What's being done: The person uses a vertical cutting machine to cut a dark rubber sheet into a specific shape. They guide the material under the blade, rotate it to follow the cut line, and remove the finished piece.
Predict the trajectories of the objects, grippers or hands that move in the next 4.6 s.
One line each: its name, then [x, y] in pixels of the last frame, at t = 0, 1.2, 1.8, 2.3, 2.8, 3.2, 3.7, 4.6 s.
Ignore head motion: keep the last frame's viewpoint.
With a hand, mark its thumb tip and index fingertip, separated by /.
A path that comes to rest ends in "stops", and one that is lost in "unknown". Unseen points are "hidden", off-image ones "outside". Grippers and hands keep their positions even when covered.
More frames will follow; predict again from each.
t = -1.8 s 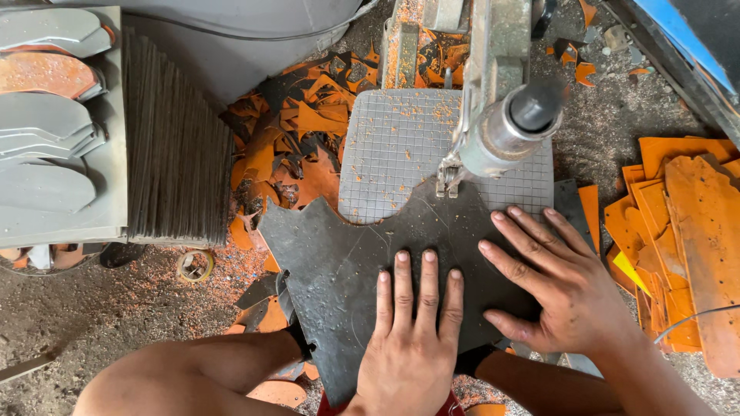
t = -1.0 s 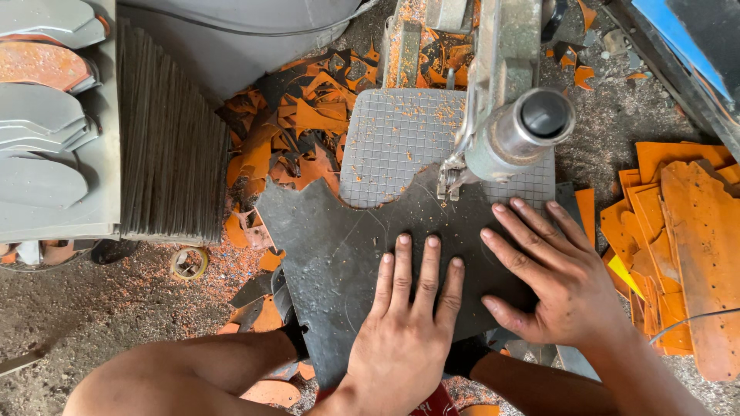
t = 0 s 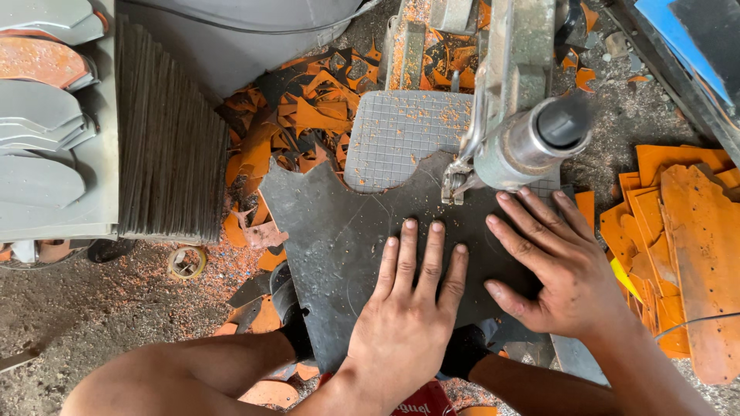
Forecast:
large dark rubber sheet: [402, 248] [407, 234] [409, 211] [409, 205] [408, 194] [407, 187] [410, 176] [413, 156]
left hand: [442, 306]/[455, 247] [466, 317]/[432, 261] [456, 305]/[408, 214] [446, 293]/[413, 201] [442, 280]/[414, 188] [442, 269]/[416, 177] [441, 259]/[420, 165] [437, 240]/[417, 154]
right hand: [488, 280]/[491, 218] [492, 257]/[497, 199] [471, 284]/[494, 205] [475, 301]/[490, 208] [472, 288]/[489, 198] [473, 282]/[487, 191] [473, 272]/[489, 187] [469, 254]/[486, 186]

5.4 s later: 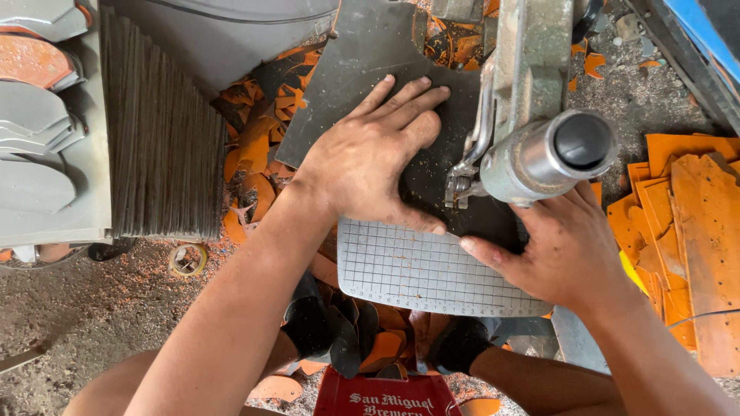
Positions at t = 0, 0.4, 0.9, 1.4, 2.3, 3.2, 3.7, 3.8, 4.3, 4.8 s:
large dark rubber sheet: [419, 133] [430, 118] [442, 103] [445, 89] [457, 80] [541, 82] [579, 92] [581, 92] [598, 83] [616, 177]
left hand: [432, 229]/[428, 131] [428, 222]/[439, 105] [423, 214]/[450, 93] [423, 193]/[422, 64] [429, 205]/[421, 155] [435, 176]/[450, 134] [441, 171]/[463, 128] [438, 170]/[462, 127] [468, 244]/[435, 206] [445, 242]/[434, 211]
right hand: [467, 247]/[490, 180] [462, 237]/[487, 177] [455, 229]/[490, 174] [486, 251]/[516, 167] [488, 258]/[498, 190] [467, 254]/[501, 196] [454, 250]/[500, 196] [454, 250]/[502, 198] [514, 214]/[523, 153] [485, 261]/[510, 199]

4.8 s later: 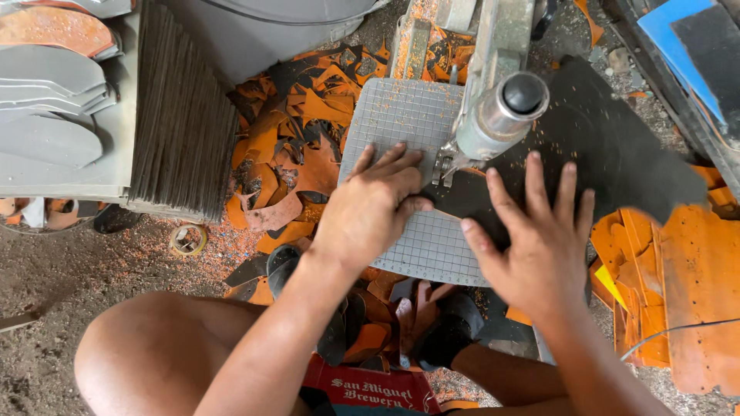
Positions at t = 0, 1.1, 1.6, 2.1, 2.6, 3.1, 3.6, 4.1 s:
large dark rubber sheet: [572, 156] [574, 160] [578, 149] [588, 129] [573, 89] [379, 105] [365, 170] [377, 230]
small cut dark rubber piece: hidden hidden hidden hidden hidden [466, 288] [410, 312] [410, 312]
left hand: [428, 208]/[421, 181] [424, 183]/[416, 157] [424, 173]/[415, 143] [427, 164]/[440, 111] [423, 156]/[429, 101] [406, 266]/[373, 209] [374, 278]/[363, 231] [437, 314]/[420, 262]
right hand: [463, 229]/[488, 177] [455, 208]/[486, 161] [458, 197]/[484, 155] [459, 190]/[480, 150] [471, 193]/[477, 157] [467, 328]/[488, 307] [457, 267]/[445, 248] [521, 253]/[497, 233]

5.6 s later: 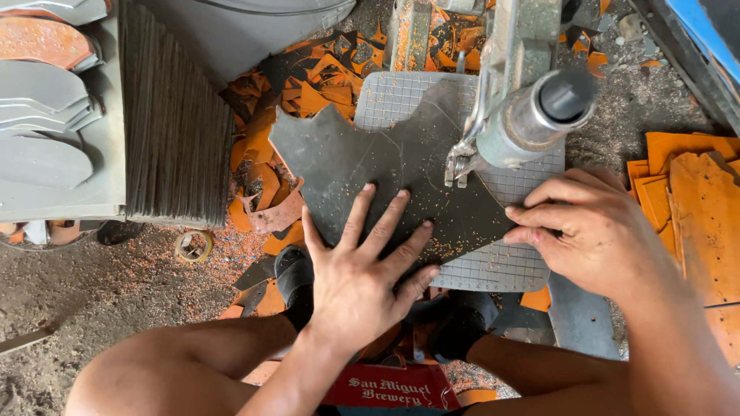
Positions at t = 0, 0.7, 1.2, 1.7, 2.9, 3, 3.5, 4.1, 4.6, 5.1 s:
large dark rubber sheet: [393, 185] [398, 160] [395, 153] [395, 148] [394, 126] [395, 126] [393, 116] [380, 123] [356, 152] [353, 174]
left hand: [437, 274]/[428, 230] [417, 258]/[414, 208] [418, 252]/[417, 201] [420, 242]/[416, 195] [420, 220]/[419, 171] [421, 218]/[419, 170] [420, 209]/[419, 160] [426, 204]/[417, 158] [420, 253]/[405, 187] [422, 242]/[418, 174]
right hand: [527, 235]/[513, 218] [498, 243]/[503, 220] [495, 235]/[504, 210] [501, 223]/[506, 200] [502, 203]/[508, 175] [507, 197]/[509, 173] [506, 190]/[510, 171] [507, 172]/[513, 151] [516, 132]/[521, 115] [506, 111]/[510, 97]

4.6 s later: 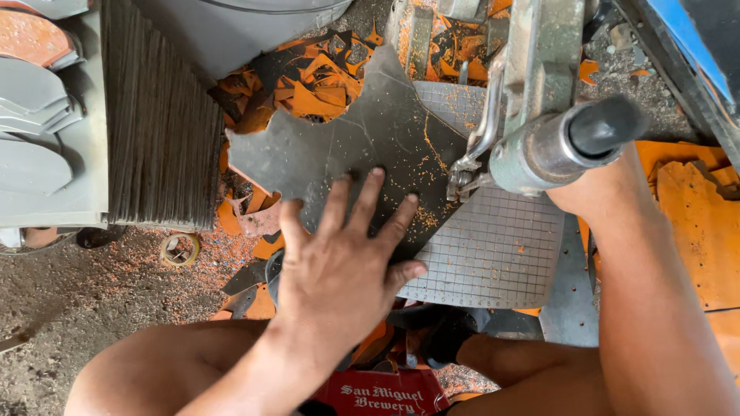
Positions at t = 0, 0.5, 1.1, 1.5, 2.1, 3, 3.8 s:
large dark rubber sheet: [356, 164] [352, 186] [355, 188] [354, 186] [358, 187] [401, 233] [468, 329]
left hand: [424, 272]/[408, 202] [425, 261]/[422, 190] [429, 240]/[424, 172] [432, 227]/[425, 160] [436, 210]/[425, 143] [424, 235]/[391, 185] [438, 335]/[437, 275]
right hand: [520, 147]/[525, 129] [509, 125]/[513, 110] [515, 109]/[518, 101] [518, 97]/[519, 92] [515, 88]/[513, 85] [457, 307]/[463, 249] [484, 295]/[487, 262]

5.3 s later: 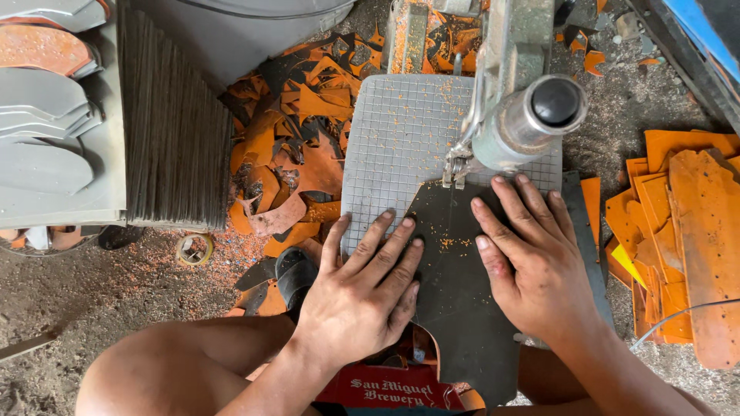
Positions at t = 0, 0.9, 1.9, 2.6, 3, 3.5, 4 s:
large dark rubber sheet: [462, 283] [469, 261] [475, 240] [473, 228] [478, 226] [478, 228] [473, 212]
left hand: [412, 286]/[415, 244] [412, 276]/[417, 232] [416, 255]/[422, 212] [418, 236]/[424, 194] [419, 229]/[421, 190] [418, 228]/[415, 186] [429, 221]/[416, 176]
right hand: [482, 243]/[476, 202] [492, 199]/[488, 170] [504, 180]/[499, 168] [509, 171]/[504, 150] [515, 144]/[538, 93] [443, 279]/[481, 209] [455, 267]/[486, 196]

